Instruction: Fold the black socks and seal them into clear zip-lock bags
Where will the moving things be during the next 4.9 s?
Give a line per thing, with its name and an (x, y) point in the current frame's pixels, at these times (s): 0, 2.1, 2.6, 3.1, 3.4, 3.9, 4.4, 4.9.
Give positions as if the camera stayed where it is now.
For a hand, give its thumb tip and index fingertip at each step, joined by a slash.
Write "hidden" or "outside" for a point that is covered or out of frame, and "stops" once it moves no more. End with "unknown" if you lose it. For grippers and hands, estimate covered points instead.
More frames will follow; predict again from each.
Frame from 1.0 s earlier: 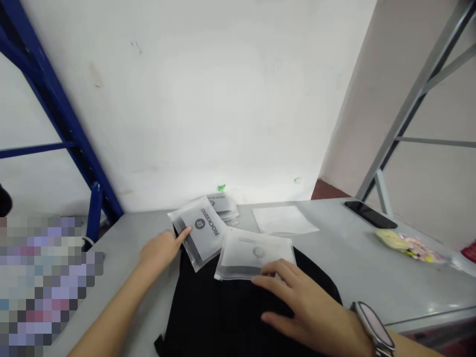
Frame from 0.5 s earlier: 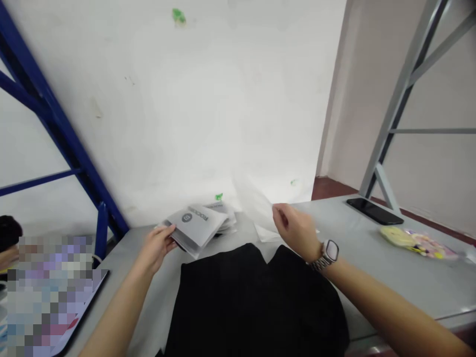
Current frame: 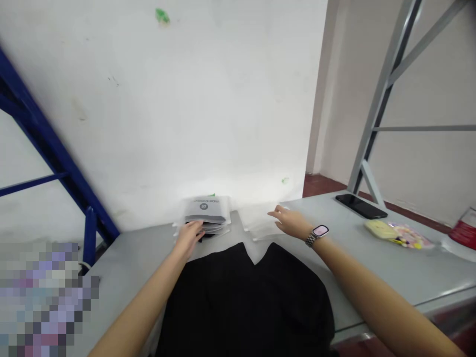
black fabric piece: (245, 300) (194, 282) (222, 294) (214, 238) (233, 286) (304, 236) (268, 267) (239, 292)
left hand: (204, 221)/(203, 222) (124, 278)/(107, 257) (164, 296)/(157, 289) (145, 244)/(142, 237) (171, 295)/(168, 288) (167, 270)/(166, 264) (156, 271)/(178, 264) (202, 336)/(203, 301)
right hand: (278, 218)/(271, 214) (262, 234)/(258, 233) (267, 269)/(259, 265) (305, 211)/(300, 201) (307, 277)/(293, 268) (352, 169)/(346, 169) unknown

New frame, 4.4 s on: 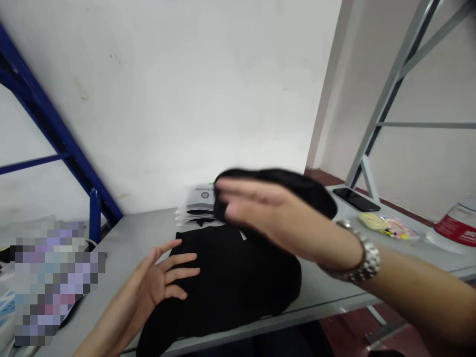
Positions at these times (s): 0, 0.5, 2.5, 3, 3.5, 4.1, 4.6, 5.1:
frosted zip-lock bag with logo: (201, 197) (201, 197) (201, 197) (201, 197) (201, 197) (207, 198) (201, 202) (196, 206)
black fabric piece: (264, 249) (236, 270) (227, 271) (226, 273) (228, 269) (219, 272) (219, 272) hidden
black fabric piece: hidden hidden hidden hidden hidden hidden (207, 217) (220, 262)
left hand: (163, 246)/(181, 243) (203, 304)/(204, 276) unknown

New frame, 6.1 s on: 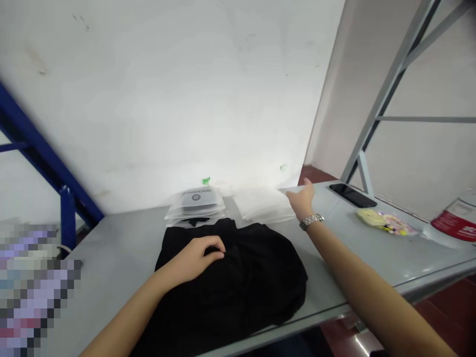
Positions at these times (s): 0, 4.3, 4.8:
black fabric piece: (227, 273) (220, 287) (220, 287)
left hand: (224, 250)/(225, 254) (206, 223)/(206, 205) unknown

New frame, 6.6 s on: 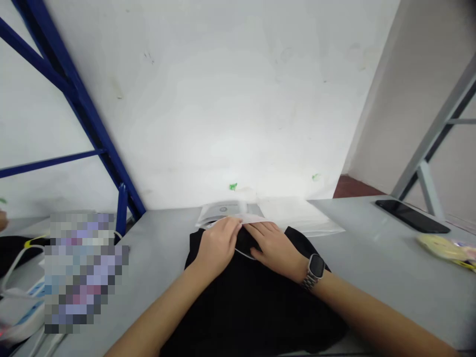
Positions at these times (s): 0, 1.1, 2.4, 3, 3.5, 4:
frosted zip-lock bag with logo: (239, 215) (243, 203) (295, 211) stops
black fabric piece: (245, 239) (246, 261) (247, 259) (260, 266) (297, 244) (255, 241)
left hand: (238, 227)/(242, 224) (220, 218)/(222, 218) (218, 218)/(229, 210) (229, 226)/(235, 233) (236, 232)/(236, 220) (208, 208)/(227, 226)
right hand: (254, 245)/(241, 226) (268, 224)/(258, 210) (274, 219)/(270, 221) (285, 223)/(285, 217) (358, 190)/(364, 179) (234, 213)/(223, 207)

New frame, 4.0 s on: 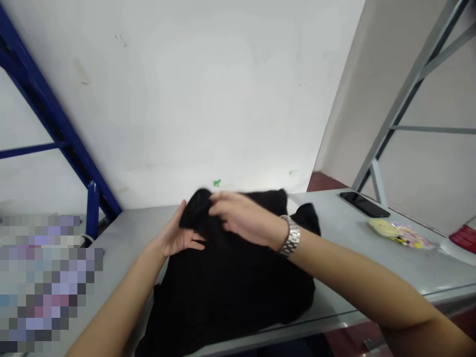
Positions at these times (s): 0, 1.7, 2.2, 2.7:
black fabric piece: (238, 233) (231, 269) (225, 269) (233, 278)
right hand: (217, 207)/(207, 202) (283, 218)/(284, 210) (292, 229)/(288, 220) (299, 245)/(293, 235)

